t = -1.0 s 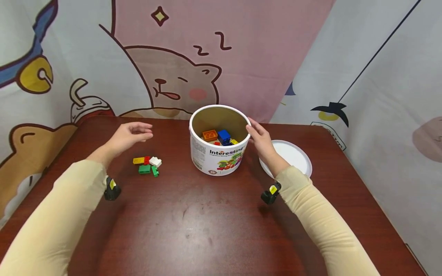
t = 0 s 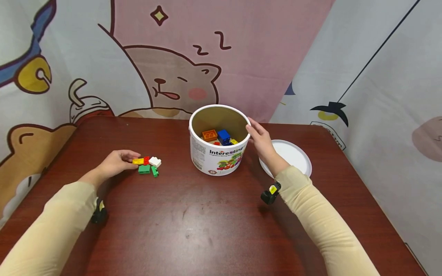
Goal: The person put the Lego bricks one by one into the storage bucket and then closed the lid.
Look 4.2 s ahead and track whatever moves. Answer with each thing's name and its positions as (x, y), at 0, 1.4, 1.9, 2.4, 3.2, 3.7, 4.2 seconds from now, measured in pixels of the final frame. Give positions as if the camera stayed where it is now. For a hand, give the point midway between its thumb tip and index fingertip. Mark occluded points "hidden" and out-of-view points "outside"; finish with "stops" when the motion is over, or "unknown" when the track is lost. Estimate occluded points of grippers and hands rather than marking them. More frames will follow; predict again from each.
yellow Lego brick: (138, 161) (151, 132) (169, 120) (191, 115) hidden hidden hidden
left hand: (144, 162) (156, 133) (174, 121) (197, 116) (218, 115) (182, 121) (152, 145)

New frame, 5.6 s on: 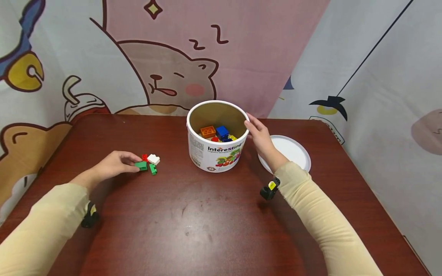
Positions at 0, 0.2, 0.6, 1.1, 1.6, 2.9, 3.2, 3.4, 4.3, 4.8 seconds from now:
wide green Lego brick: (141, 166) (140, 162) (140, 153) (146, 136) (161, 124) (214, 118) hidden hidden hidden hidden
left hand: (145, 167) (144, 163) (145, 153) (150, 136) (165, 123) (218, 117) (217, 115) (203, 113) (150, 146) (150, 157)

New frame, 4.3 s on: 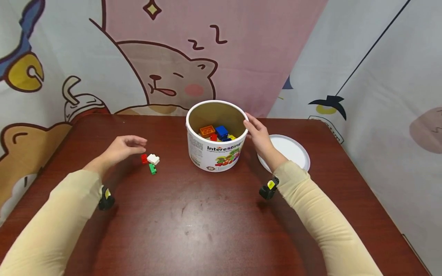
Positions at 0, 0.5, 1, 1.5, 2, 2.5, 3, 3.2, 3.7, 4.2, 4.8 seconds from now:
small red Lego brick: (144, 159) (144, 159) (145, 161) (139, 154) (136, 142) (144, 127) (169, 116) (181, 115) (206, 113) (214, 121) hidden
left hand: (150, 146) (150, 157) (152, 163) (144, 156) (141, 144) (149, 129) (175, 117) (188, 116) (212, 114) (220, 113) (186, 115)

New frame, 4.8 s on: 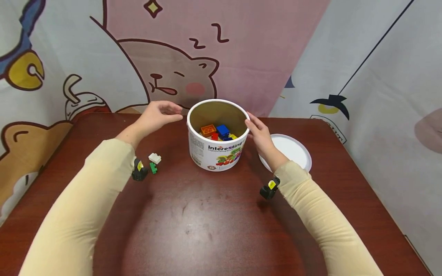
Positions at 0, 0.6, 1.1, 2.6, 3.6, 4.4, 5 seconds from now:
white Lego brick: (155, 158) (155, 158) (155, 158) (154, 136) (173, 117) (205, 115) hidden
left hand: (187, 114) (162, 143) (160, 157) (160, 136) (178, 115) (210, 113) (213, 109)

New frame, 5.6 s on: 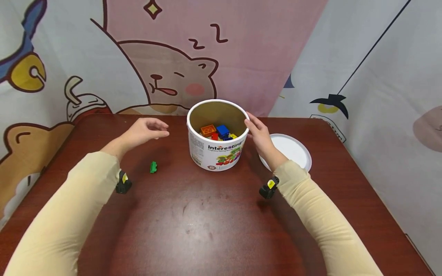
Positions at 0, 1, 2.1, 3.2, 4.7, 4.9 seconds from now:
small narrow green Lego brick: (153, 167) (154, 166) (156, 145) (182, 110) hidden hidden
left hand: (172, 131) (159, 165) (162, 147) (189, 110) (217, 102) (226, 96)
right hand: (251, 116) (251, 116) (251, 116) (251, 116) (254, 115) (266, 113)

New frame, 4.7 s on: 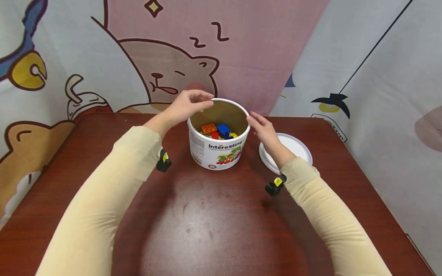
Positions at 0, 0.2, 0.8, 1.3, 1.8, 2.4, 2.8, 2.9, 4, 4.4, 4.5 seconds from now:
round white bucket lid: (287, 154) (287, 154) (287, 154) (287, 154) (287, 154) (287, 154) (291, 156) (292, 155) (314, 129) (296, 117) hidden
left hand: (218, 101) (227, 95) (281, 105) (288, 129) (271, 144) (271, 145) (269, 152) (270, 151) (283, 123) (265, 107) unknown
right hand: (255, 114) (267, 112) (309, 121) (319, 137) (320, 147) (316, 149) (317, 153) (318, 152) unknown

